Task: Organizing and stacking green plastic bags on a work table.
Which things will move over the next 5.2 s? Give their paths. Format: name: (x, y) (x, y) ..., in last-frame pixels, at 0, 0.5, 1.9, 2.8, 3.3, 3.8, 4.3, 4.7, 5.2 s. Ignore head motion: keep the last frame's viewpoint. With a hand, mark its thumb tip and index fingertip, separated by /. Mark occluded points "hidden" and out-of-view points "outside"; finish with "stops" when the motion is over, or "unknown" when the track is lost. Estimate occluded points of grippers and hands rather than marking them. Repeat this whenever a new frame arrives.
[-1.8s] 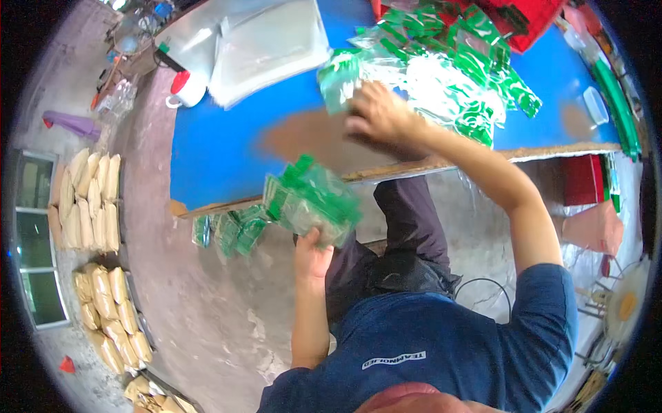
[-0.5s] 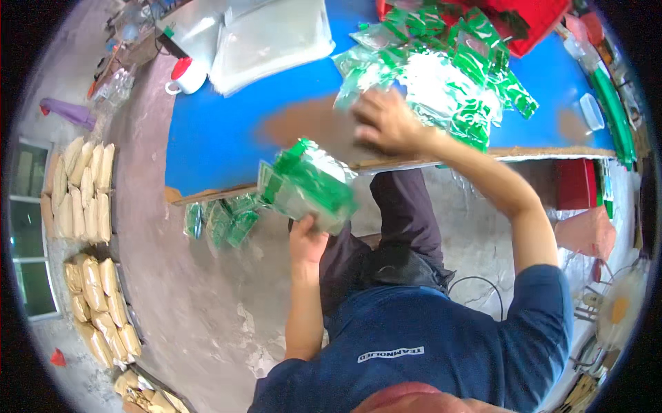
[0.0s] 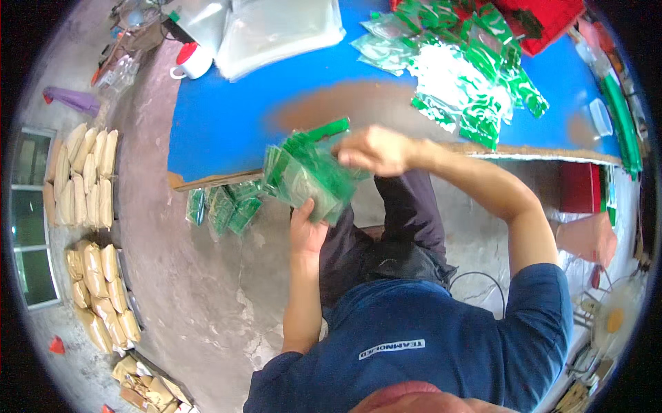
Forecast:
stack of green plastic bags: (308, 178) (311, 175) (324, 173) (313, 184) (317, 172) (326, 171) (332, 178) (326, 177) (278, 173)
small green plastic bag: hidden hidden hidden hidden hidden (461, 82) (401, 118) (401, 121) hidden
small green plastic bag: hidden hidden hidden hidden hidden (439, 67) (364, 97) (364, 97) (377, 99)
left hand: (308, 202)/(308, 181) (314, 199)/(317, 175) (323, 203)/(327, 178) (311, 213)/(310, 190) (318, 198)/(315, 180) (322, 200)/(320, 179) (336, 199)/(332, 179) (320, 203)/(321, 179) (273, 202)/(281, 184)
right hand: (345, 149)/(345, 139) (357, 116)/(357, 104) (387, 101)/(395, 89) (359, 127)/(361, 108) (381, 70)/(392, 53) (416, 93)/(442, 86) (408, 152)/(406, 136) (427, 134)/(427, 126) (350, 131)/(357, 115)

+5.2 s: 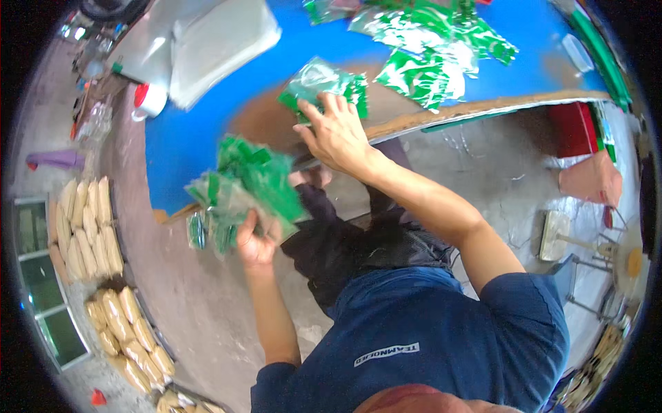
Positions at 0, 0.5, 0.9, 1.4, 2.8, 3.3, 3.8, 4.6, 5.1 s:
stack of green plastic bags: (248, 188) (246, 90) (272, 98) (273, 98) (293, 113) (312, 119) (301, 131) (351, 101) (351, 98)
small green plastic bag: (321, 91) (304, 124) hidden hidden hidden hidden hidden hidden hidden
left hand: (250, 217)/(254, 197) (280, 122)/(265, 98) (285, 117)/(230, 89) (286, 120)/(250, 90) (307, 143)/(274, 106) (309, 147)/(270, 99) (255, 131)/(261, 108) (227, 58)/(217, 64) (209, 44)/(203, 50)
right hand: (303, 129)/(307, 112) (291, 105)/(288, 45) (298, 119)/(300, 77) (298, 132)/(296, 79) (310, 129)/(307, 86) (322, 148)/(303, 101) (305, 152)/(293, 119) (371, 78)/(359, 82) (372, 78)/(357, 82)

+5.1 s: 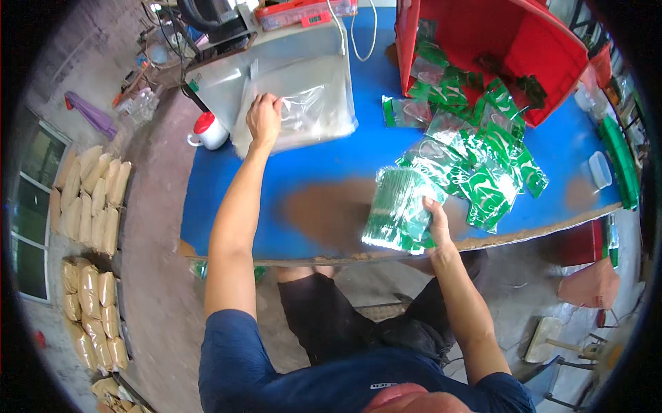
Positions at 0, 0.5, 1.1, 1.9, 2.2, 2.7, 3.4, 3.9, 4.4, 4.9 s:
stack of green plastic bags: (401, 209) (408, 215) (353, 215) (365, 263) (336, 248) (342, 259) (330, 233) (343, 222) (334, 226) (345, 219)
large clear plastic bag: (298, 108) (292, 154) (301, 211) (364, 268) (374, 261) (372, 254) (366, 224) (369, 228) (362, 245) (359, 249)
left hand: (282, 100)/(274, 104) (304, 118)/(289, 116) (331, 180)/(322, 187) (402, 220)/(400, 217) (456, 251)/(460, 246) (288, 241)/(312, 223) (297, 227)/(309, 219) (314, 249)/(312, 228) (289, 250)/(302, 240) (291, 211)/(289, 198)
right hand: (425, 197)/(409, 193) (407, 205)/(398, 193) (346, 199)/(337, 196) (348, 243)/(346, 221) (359, 232)/(348, 220) (351, 244)/(341, 230) (408, 192)/(357, 203) (376, 202)/(342, 207) (350, 235)/(321, 249) (362, 231)/(344, 240)

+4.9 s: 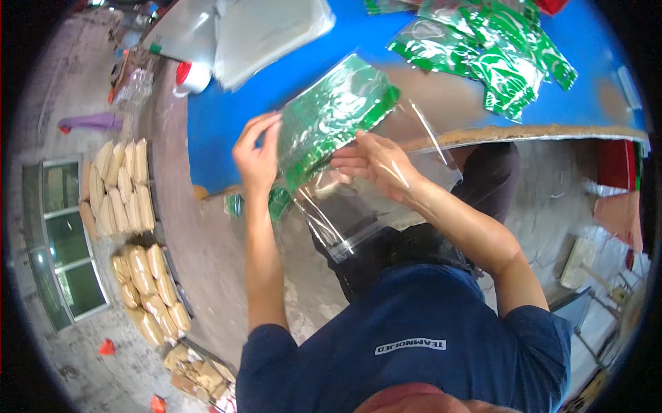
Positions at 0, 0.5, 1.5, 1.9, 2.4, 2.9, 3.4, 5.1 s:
stack of green plastic bags: (333, 119) (346, 111) (249, 123) (235, 132) stops
large clear plastic bag: (360, 150) (357, 145) (278, 141) (263, 151) stops
stack of green plastic bags: hidden hidden hidden (443, 26) (394, 108) (345, 133) (386, 165) (349, 164)
small green plastic bag: hidden hidden hidden hidden (464, 72) (464, 72) (422, 119) hidden
left hand: (278, 125)/(273, 113) (347, 98)/(342, 69) (261, 124)/(244, 103) (331, 120)/(297, 81) (387, 124)/(381, 112) (364, 152)/(370, 145) (387, 180)/(386, 169) (356, 192)/(348, 172)
right hand: (360, 129)/(345, 143) (349, 181)/(340, 167) (448, 38)/(477, 19) (443, 42)/(436, 25) (417, 108)/(415, 92) (381, 152)/(375, 138) (439, 155)/(431, 121) (375, 82)/(371, 58)

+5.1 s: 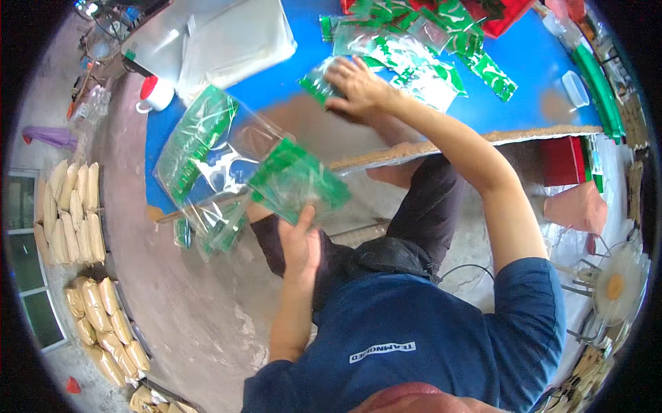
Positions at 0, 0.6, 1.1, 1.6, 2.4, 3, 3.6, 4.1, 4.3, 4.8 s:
stack of green plastic bags: (298, 183) (326, 176) (323, 181) (328, 116) (309, 112) (300, 182) (331, 176) (318, 181) (321, 189) (320, 186)
small green plastic bag: (426, 87) (375, 118) hidden hidden hidden hidden hidden hidden hidden hidden
small green plastic bag: hidden (425, 81) (388, 147) hidden hidden hidden hidden hidden hidden hidden
small green plastic bag: hidden hidden (355, 40) (355, 40) (350, 51) (330, 152) hidden hidden hidden hidden
small green plastic bag: hidden hidden hidden hidden hidden (402, 90) (368, 123) hidden hidden hidden
small green plastic bag: hidden hidden hidden hidden hidden hidden (367, 84) (367, 84) (353, 106) hidden
left hand: (306, 209)/(297, 192) (334, 200)/(332, 187) (327, 208)/(328, 186) (334, 142)/(300, 94) (326, 136)/(316, 120) (309, 195)/(307, 182) (339, 192)/(339, 175) (327, 202)/(324, 187) (327, 215)/(323, 192) (317, 216)/(320, 196)
right hand: (322, 105)/(319, 83) (380, 147)/(382, 129) (398, 159)/(393, 141) (347, 137)/(349, 96) (350, 68)/(357, 43) (361, 161)/(351, 136) (363, 141)/(355, 132) (360, 148)/(347, 130) (368, 152)/(363, 113) (359, 123)/(373, 91)

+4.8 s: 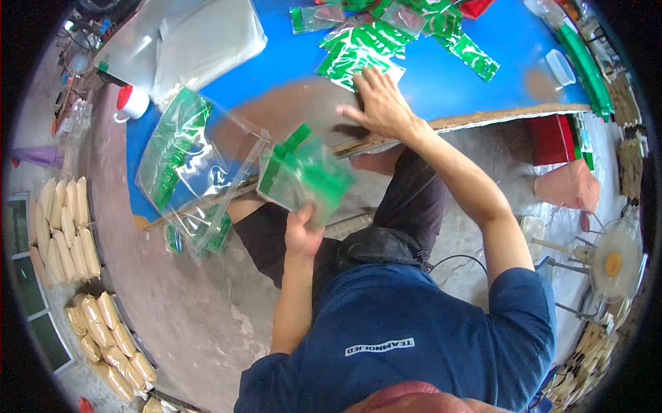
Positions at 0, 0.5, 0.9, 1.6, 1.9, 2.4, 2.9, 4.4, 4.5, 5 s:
stack of green plastic bags: (305, 178) (304, 169) (312, 164) (292, 170) (282, 177) (281, 148) (287, 179) (293, 181) (293, 182) (288, 178)
small green plastic bag: hidden hidden hidden (381, 34) (341, 36) (314, 98) hidden hidden hidden hidden
small green plastic bag: hidden hidden hidden (328, 39) (328, 39) (328, 39) (331, 55) hidden hidden hidden
small green plastic bag: hidden hidden hidden hidden hidden (381, 37) (381, 37) (344, 84) (339, 84) (284, 165)
left hand: (304, 208)/(306, 188) (306, 201)/(308, 179) (318, 191)/(319, 171) (296, 196)/(302, 176) (287, 207)/(295, 179) (283, 180)/(287, 149) (273, 219)/(279, 197) (297, 212)/(296, 188) (298, 212)/(297, 188) (282, 194)/(290, 175)
right hand: (341, 111)/(354, 78) (357, 109)/(357, 92) (329, 75)/(338, 54) (336, 65)/(348, 55) (357, 51)/(356, 47) (349, 131)/(343, 134) (321, 76)/(322, 57) (351, 78)/(335, 59) (353, 82)/(340, 64) (317, 164)/(308, 152)

